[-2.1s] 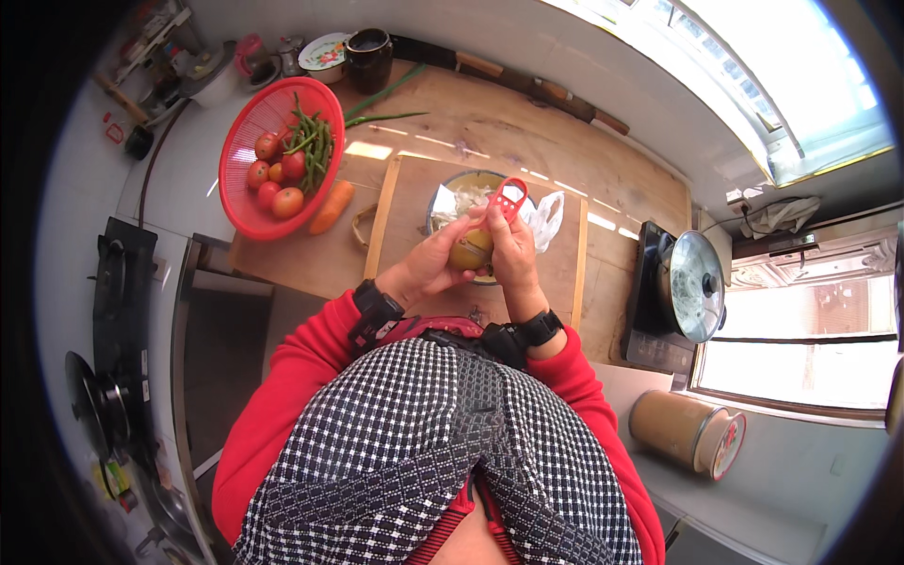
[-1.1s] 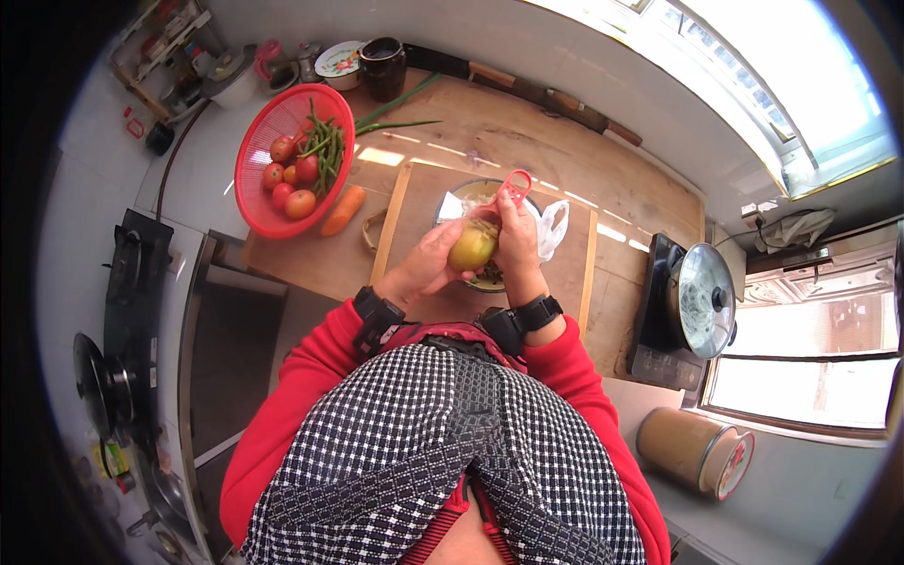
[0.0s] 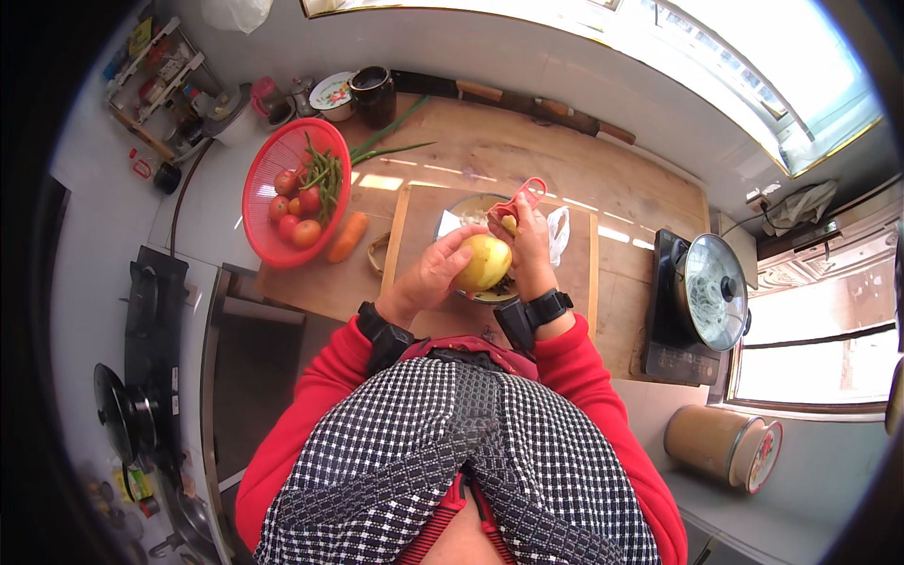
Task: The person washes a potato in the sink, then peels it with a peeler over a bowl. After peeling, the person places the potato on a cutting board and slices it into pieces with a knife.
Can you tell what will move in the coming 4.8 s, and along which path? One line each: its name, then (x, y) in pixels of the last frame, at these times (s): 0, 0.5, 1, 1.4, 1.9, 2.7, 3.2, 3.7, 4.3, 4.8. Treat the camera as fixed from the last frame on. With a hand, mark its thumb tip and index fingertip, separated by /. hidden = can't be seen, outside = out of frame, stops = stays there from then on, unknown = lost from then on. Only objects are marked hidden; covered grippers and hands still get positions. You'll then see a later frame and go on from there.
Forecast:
yellow potato: (482, 263) (470, 251) (469, 242) (478, 255) (472, 257) (476, 253) (471, 248) stops
red peeler: (518, 205) (503, 206) (502, 207) (541, 205) (517, 207) (536, 203) (507, 206) (522, 204) (492, 213) (532, 203)
left hand: (465, 246)/(485, 233) (454, 229)/(476, 228) (453, 221)/(478, 224) (459, 235)/(486, 240) (456, 239)/(487, 237) (456, 228)/(486, 237) (455, 224)/(484, 231) (443, 224)/(476, 229) stops
right hand: (524, 194)/(510, 200) (510, 200)/(493, 207) (502, 205)/(484, 205) (542, 195)/(528, 197) (522, 202)/(503, 207) (540, 197)/(526, 201) (510, 204)/(488, 210) (511, 206)/(507, 209) (485, 217)/(470, 215) (531, 198)/(514, 201)

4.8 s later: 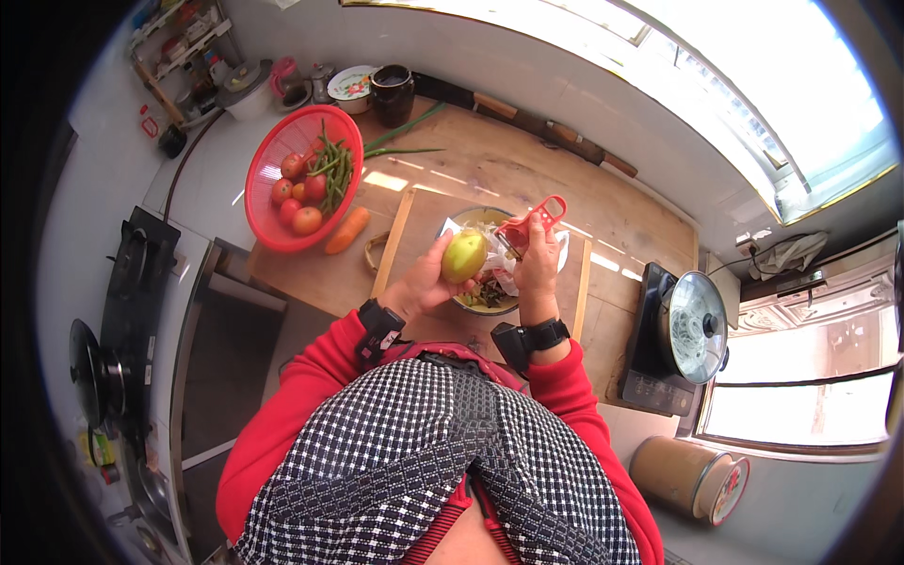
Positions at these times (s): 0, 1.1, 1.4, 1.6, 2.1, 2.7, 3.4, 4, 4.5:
yellow potato: (463, 256) (469, 268) (465, 257) (464, 259) (465, 264) (466, 267) (471, 274) (463, 275) (478, 284)
red peeler: (535, 222) (520, 223) (530, 225) (495, 232) (540, 226) (531, 229) (526, 232) (497, 231) (523, 224)
left hand: (448, 231)/(478, 244) (454, 242)/(484, 252) (449, 231)/(477, 244) (448, 230)/(478, 239) (452, 237)/(482, 250) (450, 239)/(482, 255) (454, 242)/(482, 256) (450, 245)/(477, 261) (466, 275)/(487, 261)
right hand: (534, 217)/(517, 217) (523, 221)/(505, 222) (528, 221)/(511, 221) (490, 233)/(477, 230) (542, 222)/(526, 223) (533, 224)/(518, 226) (530, 226)/(515, 226) (501, 227)/(485, 235) (524, 220)/(505, 221)

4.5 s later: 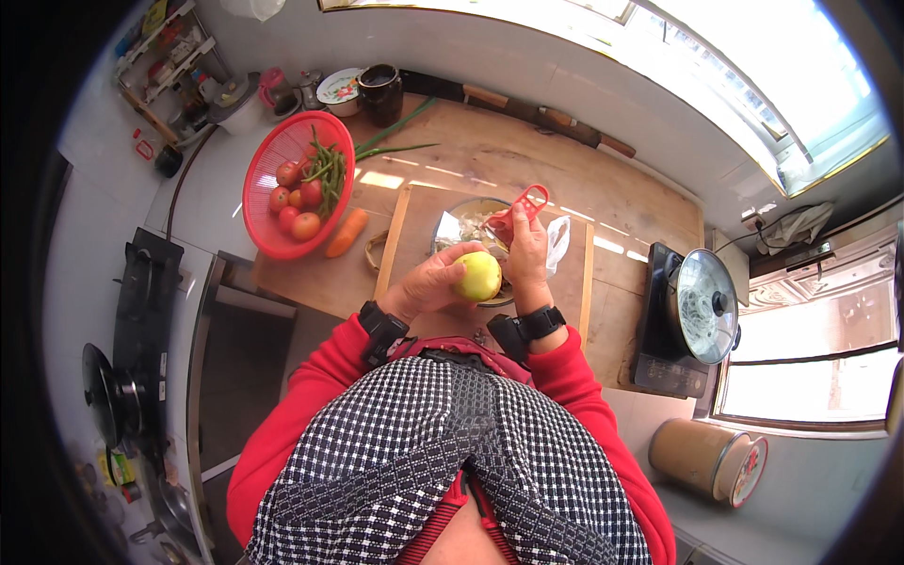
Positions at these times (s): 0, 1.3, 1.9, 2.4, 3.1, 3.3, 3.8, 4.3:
yellow potato: (477, 275) (469, 248) (469, 253) (463, 251) (455, 259) (458, 253) (445, 250) (444, 249)
red peeler: (520, 212) (519, 227) (517, 202) (495, 218) (508, 220) (515, 220) (480, 217) (512, 207)
left hand: (464, 267)/(485, 252) (467, 273)/(467, 220) (481, 281)/(469, 235) (479, 276)/(476, 228) (460, 287)/(468, 236) (462, 282)/(468, 233) (455, 275)/(455, 229) (443, 265)/(452, 224)
right hand: (520, 208)/(502, 210) (528, 225)/(507, 215) (517, 198)/(505, 202) (494, 219)/(483, 220) (509, 216)/(496, 217) (519, 217)/(506, 214) (486, 211)/(476, 213) (508, 205)/(505, 210)

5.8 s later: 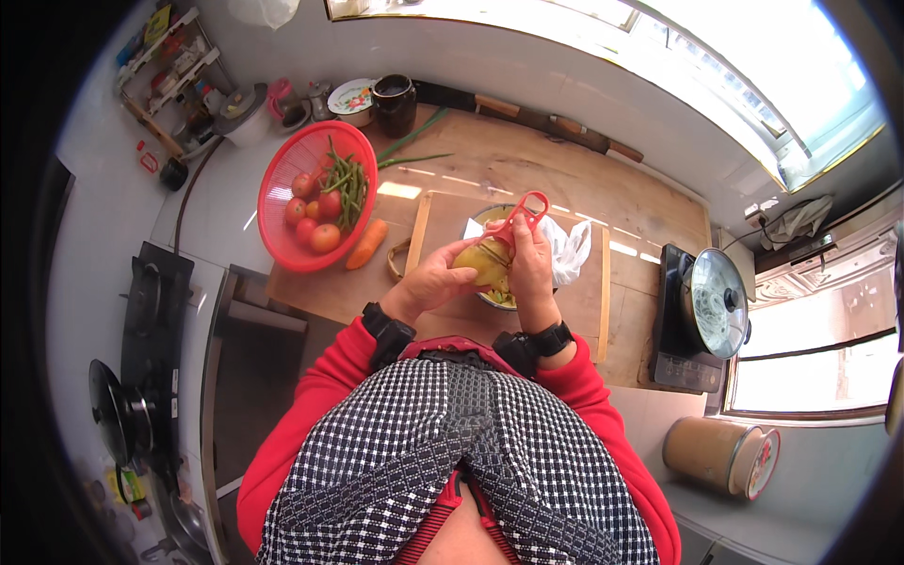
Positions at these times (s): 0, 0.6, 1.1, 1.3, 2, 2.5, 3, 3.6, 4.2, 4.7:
yellow potato: (479, 263) (469, 267) (476, 268) (477, 270) (479, 272) (474, 278) (471, 276) (472, 280) (473, 266) (511, 286)
red peeler: (518, 220) (495, 232) (542, 221) (502, 229) (540, 222) (515, 228) (498, 235) (511, 227) (530, 223) (543, 220)
left hand: (472, 264)/(489, 238) (461, 238)/(489, 235) (465, 244)/(491, 247) (464, 240)/(489, 241) (466, 248)/(491, 250) (465, 251)/(491, 256) (463, 245)/(486, 251) (462, 252)/(486, 257) (458, 239)/(483, 246) (494, 257)/(516, 254)
right hand: (522, 218)/(501, 220) (492, 235)/(477, 235) (541, 214)/(529, 217) (500, 232)/(488, 231) (541, 219)/(527, 220) (510, 226)/(501, 232) (501, 233)/(489, 239) (508, 228)/(498, 231) (533, 220)/(520, 225) (545, 212)/(531, 220)

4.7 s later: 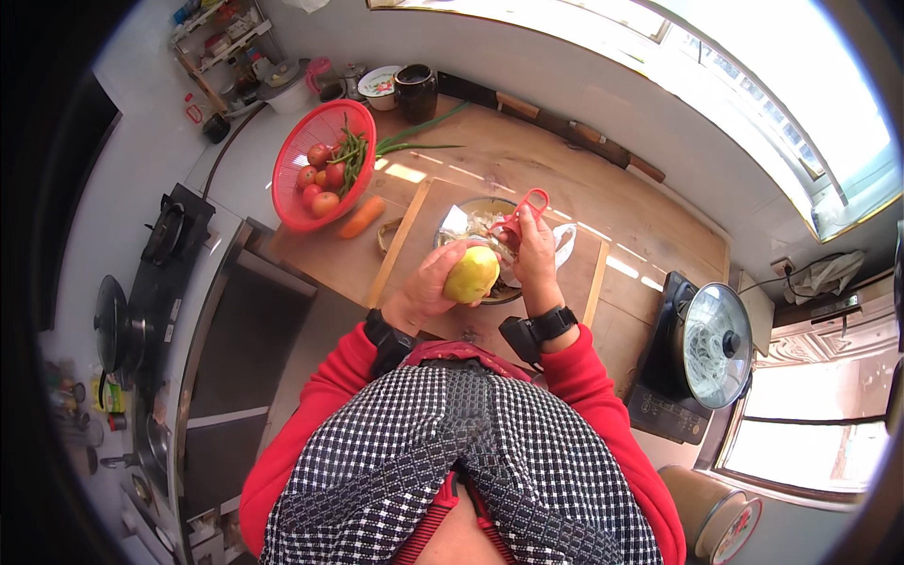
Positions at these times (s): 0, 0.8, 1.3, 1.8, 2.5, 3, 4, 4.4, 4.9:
red peeler: (523, 215) (541, 208) (495, 228) (520, 217) (528, 216) (507, 225) (494, 231) (520, 213) (496, 226)
left hand: (458, 241)/(483, 243) (481, 244)/(500, 240) (460, 235)/(483, 236) (458, 246)/(488, 253) (455, 242)/(483, 254) (460, 231)/(486, 232) stops
right hand: (526, 207)/(511, 214) (550, 204)/(527, 204) (489, 230)/(478, 231) (523, 209)/(509, 216) (531, 209)/(516, 215) (504, 224)/(489, 223) (493, 230)/(484, 232) (526, 207)/(511, 212) (503, 223)/(486, 224)

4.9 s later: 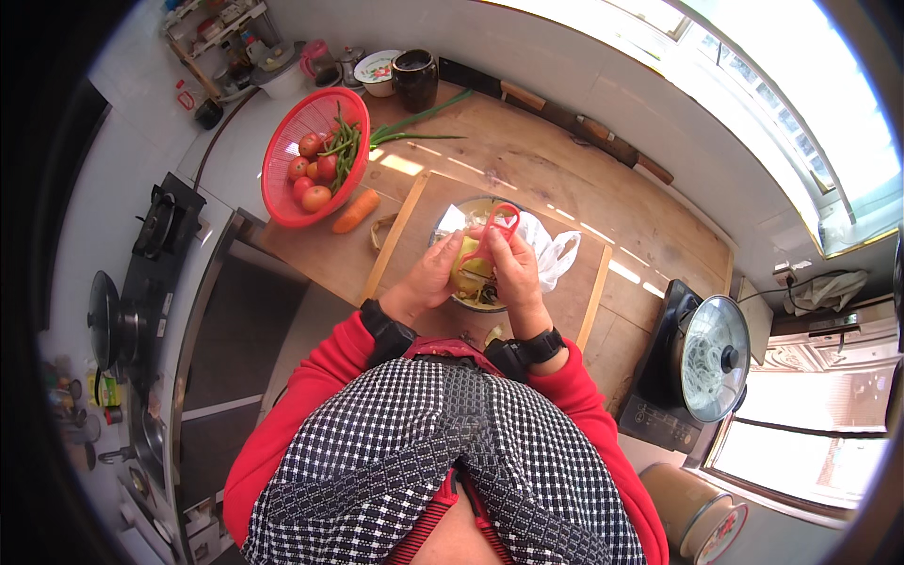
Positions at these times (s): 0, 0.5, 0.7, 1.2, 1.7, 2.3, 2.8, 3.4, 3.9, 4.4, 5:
yellow potato: (470, 266) (472, 270) (470, 266) (473, 269) (473, 242) (500, 248) (473, 247) (457, 250) (451, 253) (453, 252) (450, 241)
red peeler: (496, 232) (497, 227) (528, 218) (525, 214) (518, 254) (533, 257) (505, 240) (510, 229) (498, 214) (497, 216) (517, 215)
left hand: (459, 234)/(485, 234) (459, 233)/(487, 235) (455, 234)/(483, 235) (457, 241)/(477, 234) (457, 227)/(475, 219) (470, 232)/(487, 223) (463, 227)/(480, 231) (446, 238)/(481, 236) (453, 271)/(480, 240) (458, 270)/(472, 234) (447, 250)/(459, 214)
right hand: (503, 229)/(485, 229) (504, 226)/(487, 227) (529, 213)/(513, 216) (529, 208)/(513, 212) (527, 245)/(504, 234) (540, 244)/(518, 226) (512, 236)/(497, 223) (521, 226)/(504, 222) (512, 208)/(496, 212) (502, 209)/(485, 216) (531, 207)/(511, 208)

